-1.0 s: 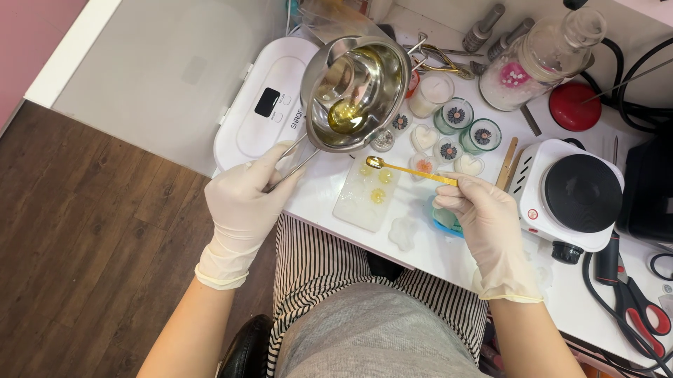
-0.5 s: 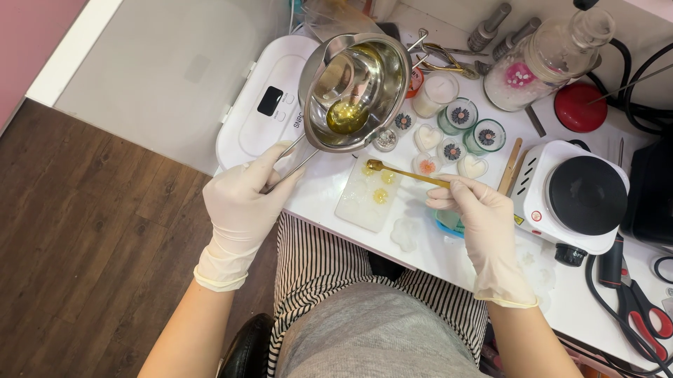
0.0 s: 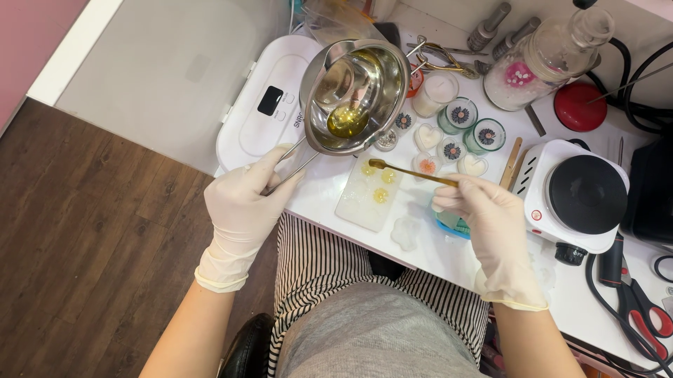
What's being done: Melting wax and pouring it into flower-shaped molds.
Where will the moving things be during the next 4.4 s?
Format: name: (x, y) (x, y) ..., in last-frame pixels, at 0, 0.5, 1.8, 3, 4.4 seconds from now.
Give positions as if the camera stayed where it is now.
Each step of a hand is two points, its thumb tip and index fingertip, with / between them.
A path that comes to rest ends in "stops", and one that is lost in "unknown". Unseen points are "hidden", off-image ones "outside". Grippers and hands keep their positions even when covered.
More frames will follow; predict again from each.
stainless steel melting pot: (354, 97) (363, 106) (367, 104) (356, 96) (370, 115)
long gold spoon: (414, 173) (423, 140) (413, 169) (406, 199) (413, 150)
left hand: (300, 173)/(289, 145) (307, 179)/(297, 150) (308, 177)/(299, 146) (298, 175)/(287, 143) (310, 190)/(301, 157)
right hand: (465, 182)/(450, 177) (480, 158)/(461, 148) (471, 183)/(455, 175) (441, 213)/(428, 204) (468, 158)/(449, 152)

